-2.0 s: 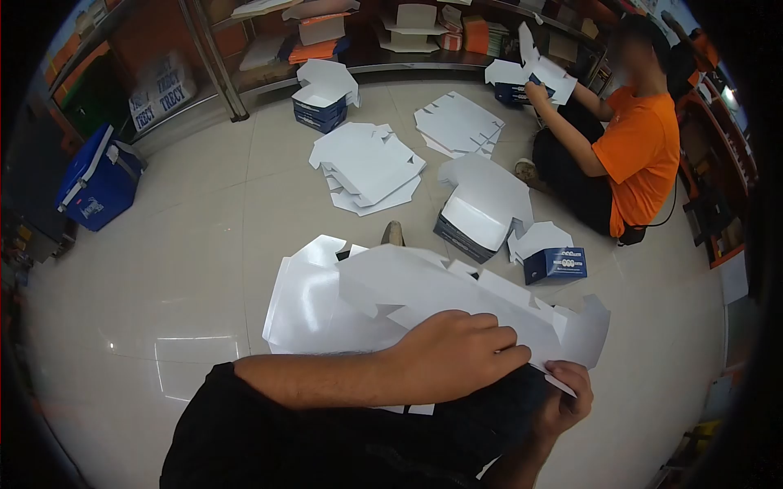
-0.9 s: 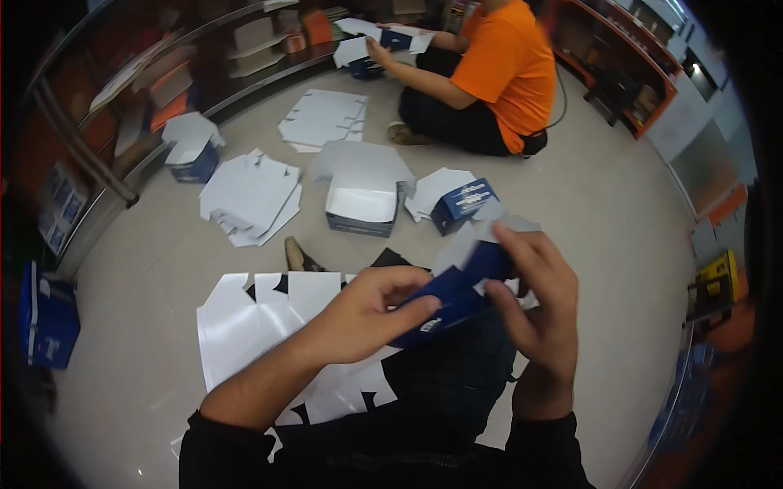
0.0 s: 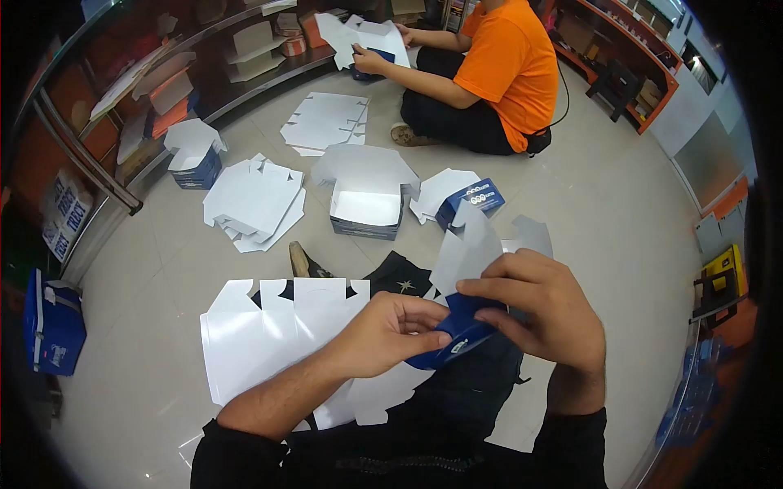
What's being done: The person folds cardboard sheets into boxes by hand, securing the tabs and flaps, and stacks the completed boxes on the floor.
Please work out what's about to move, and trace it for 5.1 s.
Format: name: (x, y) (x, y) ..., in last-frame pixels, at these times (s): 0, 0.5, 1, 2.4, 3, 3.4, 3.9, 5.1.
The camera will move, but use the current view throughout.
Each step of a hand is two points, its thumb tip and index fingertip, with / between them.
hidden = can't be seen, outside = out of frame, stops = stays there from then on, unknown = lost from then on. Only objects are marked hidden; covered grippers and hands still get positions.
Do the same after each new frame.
blue and white cardboard box: (462, 306) (465, 312) (469, 312) (478, 323) (472, 328) (452, 300) (416, 263) (419, 259)
left hand: (445, 339)/(453, 320) (457, 354)/(461, 295) (463, 359)/(468, 304) (467, 341)/(459, 347) (465, 342)/(468, 336) (450, 291)/(457, 293) (388, 255)/(394, 238) (418, 284)/(414, 248)
right hand: (485, 315)/(468, 286) (494, 336)/(477, 312) (499, 337)/(482, 319) (495, 310)/(479, 297) (488, 337)/(481, 316) (481, 352)/(498, 312) (442, 346)/(437, 323) (453, 316)/(446, 293)

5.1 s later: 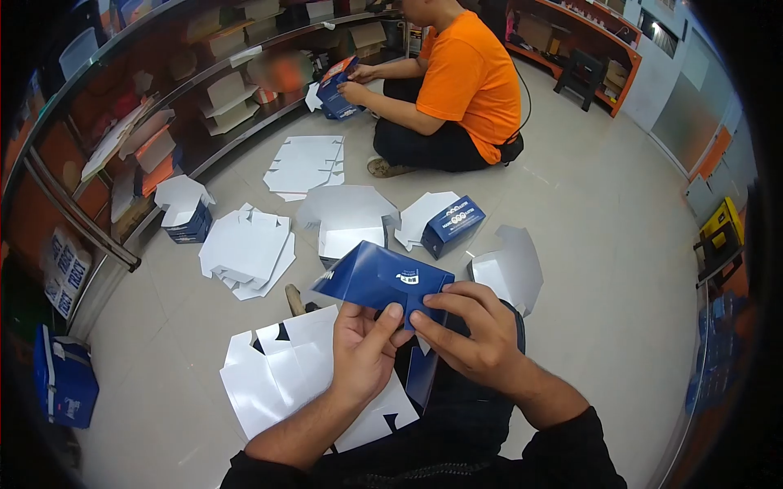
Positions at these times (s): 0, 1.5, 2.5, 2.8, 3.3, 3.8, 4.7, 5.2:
blue and white cardboard box: (391, 287) (399, 246) (357, 290) (361, 274) (386, 259) (414, 317) (392, 302) (389, 303)
left hand: (395, 309)/(387, 278) (415, 314)/(413, 283) (407, 315)/(410, 296) (380, 309)/(383, 284) (433, 346)/(445, 315) (387, 303)/(377, 266) (385, 305)/(381, 272) (397, 318)/(388, 288)
right hand: (432, 334)/(418, 315) (432, 333)/(445, 286) (415, 341)/(425, 306) (422, 337)/(432, 306) (412, 353)/(475, 277) (427, 393)/(425, 376) (460, 364)/(479, 351) (448, 368)/(442, 349)

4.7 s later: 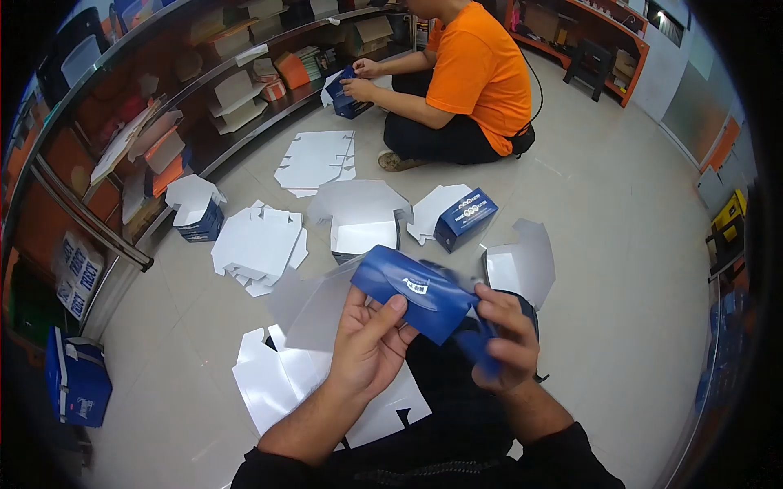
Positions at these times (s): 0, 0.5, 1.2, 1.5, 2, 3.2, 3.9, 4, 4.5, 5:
blue and white cardboard box: (404, 297) (400, 299) (397, 295) (396, 295) (398, 300) (452, 331) (451, 338) (449, 339) (451, 340) (457, 328)
left hand: (397, 300)/(393, 267) (409, 314)/(400, 283) (413, 310)/(400, 281) (418, 312)/(405, 283) (426, 323)/(416, 292) (436, 338)/(452, 331) (451, 357)/(459, 355) (453, 359)/(458, 356) (448, 365)/(448, 337) (441, 358)/(439, 356)
right hand: (473, 361)/(492, 347) (461, 364)/(454, 345) (443, 346)/(438, 324) (446, 351)/(440, 331) (438, 346)/(444, 310) (481, 306)/(484, 270) (469, 342)/(455, 313) (468, 344)/(452, 318) (464, 356)/(446, 328) (471, 333)/(459, 304)

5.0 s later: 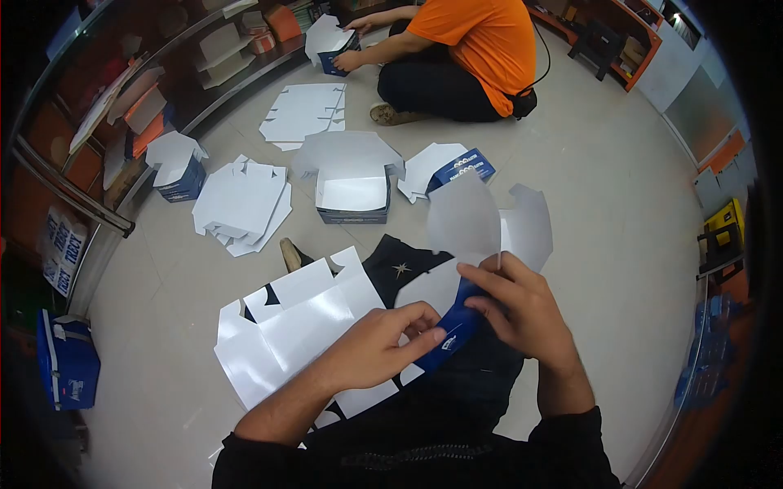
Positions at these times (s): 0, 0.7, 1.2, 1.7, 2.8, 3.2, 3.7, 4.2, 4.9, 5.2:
blue and white cardboard box: (455, 300) (436, 292) (442, 300) (439, 291) (434, 307) (453, 272) (434, 287) (437, 278) (415, 197) (457, 212)
left hand: (436, 332)/(433, 330) (433, 321)/(437, 304) (437, 321)/(439, 309) (441, 327)/(449, 314) (440, 329)/(433, 261) (452, 351)/(450, 275) (410, 351)/(422, 299) (418, 337)/(429, 280) (400, 293)/(430, 275) (425, 306)/(459, 302)
right hand: (470, 306)/(459, 273) (453, 311)/(437, 288) (455, 302)/(443, 279) (457, 292)/(451, 265) (451, 346)/(439, 310) (470, 329)/(463, 279) (443, 336)/(439, 291) (445, 324)/(447, 272) (457, 332)/(487, 269) (516, 277)/(510, 259)

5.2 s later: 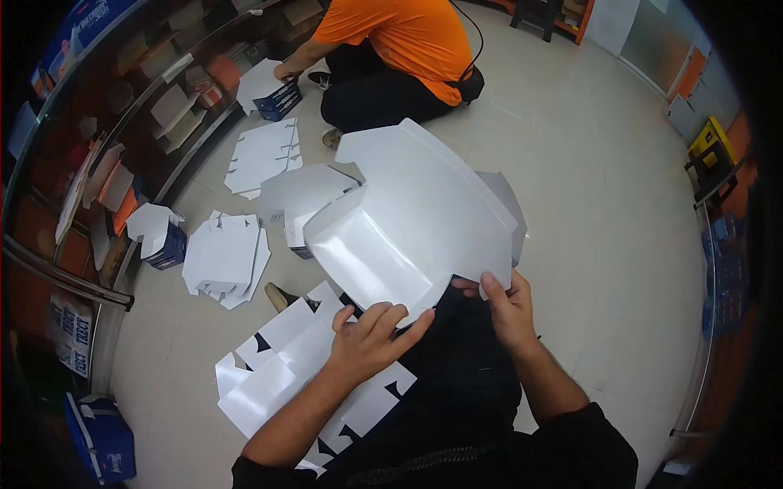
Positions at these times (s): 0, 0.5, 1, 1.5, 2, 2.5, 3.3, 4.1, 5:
blue and white cardboard box: (404, 226) (480, 197) (490, 207) (488, 211) (494, 209) (491, 226) (470, 334) (471, 346) (472, 353)
blue and white cardboard box: (508, 208) (508, 208) (508, 208) (508, 208) (456, 224) (420, 275) (391, 355) (402, 347) (400, 352)
left hand: (396, 324)/(427, 314) (408, 313)/(436, 299) (379, 327)/(386, 296) (380, 330)/(383, 301) (372, 339)/(365, 310) (432, 346)/(387, 264) (426, 356)/(398, 291) (433, 379)/(405, 306) (435, 374)/(409, 306)
right hand: (480, 276)/(473, 257) (540, 202)/(539, 192) (531, 205)/(533, 193) (464, 229)/(475, 218) (467, 234)/(471, 224) (467, 243)/(466, 231) (455, 364)/(449, 343) (468, 353)/(450, 332) (462, 336)/(445, 319)

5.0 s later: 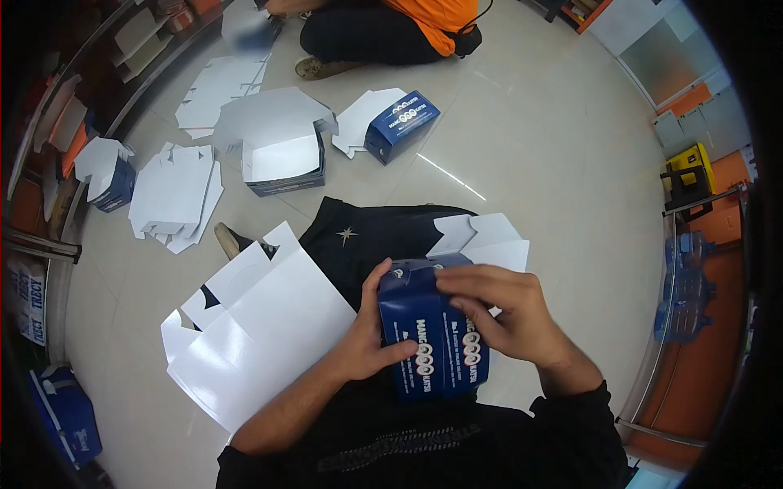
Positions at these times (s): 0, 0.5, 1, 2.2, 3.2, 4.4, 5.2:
blue and white cardboard box: (465, 324) (459, 286) (450, 269) (431, 267) (433, 261) (430, 254) (454, 271)
blue and white cardboard box: (412, 333) (404, 301) (402, 295) (380, 281) (389, 277) stops
left hand: (419, 345)/(388, 260) (390, 263)/(397, 259) (381, 249)/(415, 261) (406, 347)/(413, 323) (419, 335)/(411, 298) (420, 335)/(421, 322) (405, 342)/(390, 255)
right hand: (458, 304)/(441, 282) (489, 347)/(475, 261) (458, 350)/(461, 331) (431, 342)/(430, 329) (437, 320)/(433, 272) (449, 316)/(443, 250) (464, 382)/(444, 263)

